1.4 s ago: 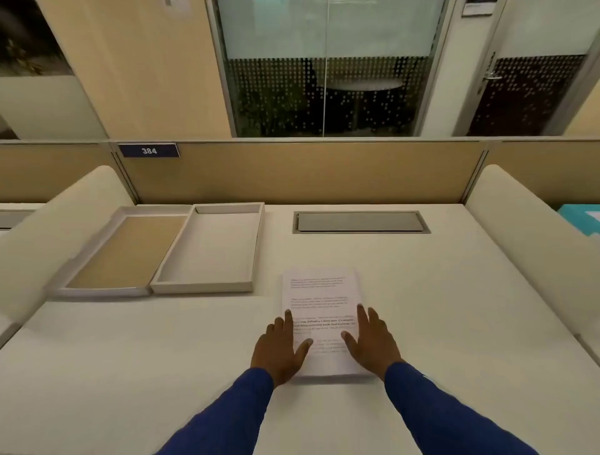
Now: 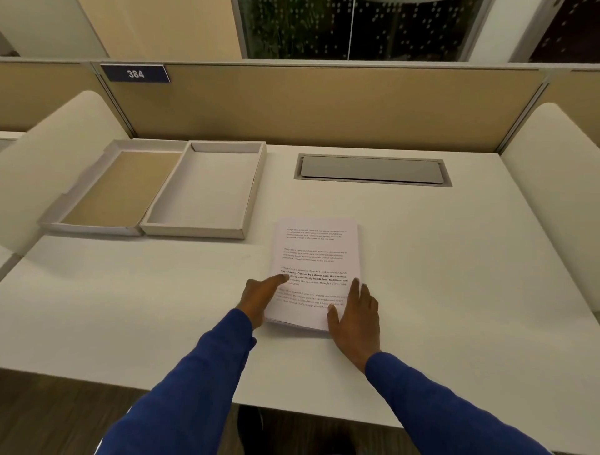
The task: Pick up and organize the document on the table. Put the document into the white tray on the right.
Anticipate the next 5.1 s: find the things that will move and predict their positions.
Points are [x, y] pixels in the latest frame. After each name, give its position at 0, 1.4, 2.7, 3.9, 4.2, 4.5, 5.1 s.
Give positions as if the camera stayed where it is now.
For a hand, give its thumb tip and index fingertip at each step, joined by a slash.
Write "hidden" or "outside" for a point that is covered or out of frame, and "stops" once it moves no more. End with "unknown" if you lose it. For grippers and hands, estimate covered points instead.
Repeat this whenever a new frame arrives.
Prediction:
stack of printed white paper: [315, 272] [318, 245] [320, 235] [265, 210] [212, 181] [198, 178] [211, 184]
left hand: [292, 274]/[278, 283] [286, 266]/[278, 242] [294, 229]/[286, 211] [233, 225]/[231, 218] [185, 190]/[182, 186] [177, 185]/[174, 182] [189, 190]/[185, 190]
right hand: [331, 303]/[358, 280] [345, 254]/[351, 236] [342, 233]/[353, 217] [286, 223]/[294, 212] [234, 187]/[244, 183] [218, 179]/[226, 177] [227, 186]/[237, 187]

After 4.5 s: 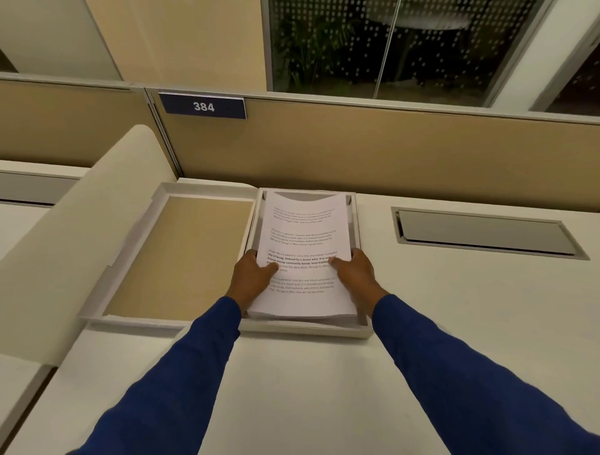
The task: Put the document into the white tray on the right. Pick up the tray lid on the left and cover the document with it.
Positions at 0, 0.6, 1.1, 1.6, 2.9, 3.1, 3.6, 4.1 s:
green and white tray lid with brown interior: [178, 257] [178, 257] [178, 257] [180, 256] [306, 252] [305, 257] [302, 266] [302, 269]
left hand: [276, 263]/[269, 256] [280, 262]/[271, 260] [277, 261]/[252, 251] [178, 312]/[146, 328] [292, 321]/[266, 284] [253, 296]/[224, 279] [250, 314]/[229, 288] [253, 317]/[231, 294]
right hand: [331, 256]/[339, 252] [329, 258]/[338, 256] [331, 253]/[355, 239] [357, 296]/[367, 281] [367, 268]/[371, 270] [364, 286]/[374, 280] [362, 312]/[374, 289] [350, 311]/[369, 287]

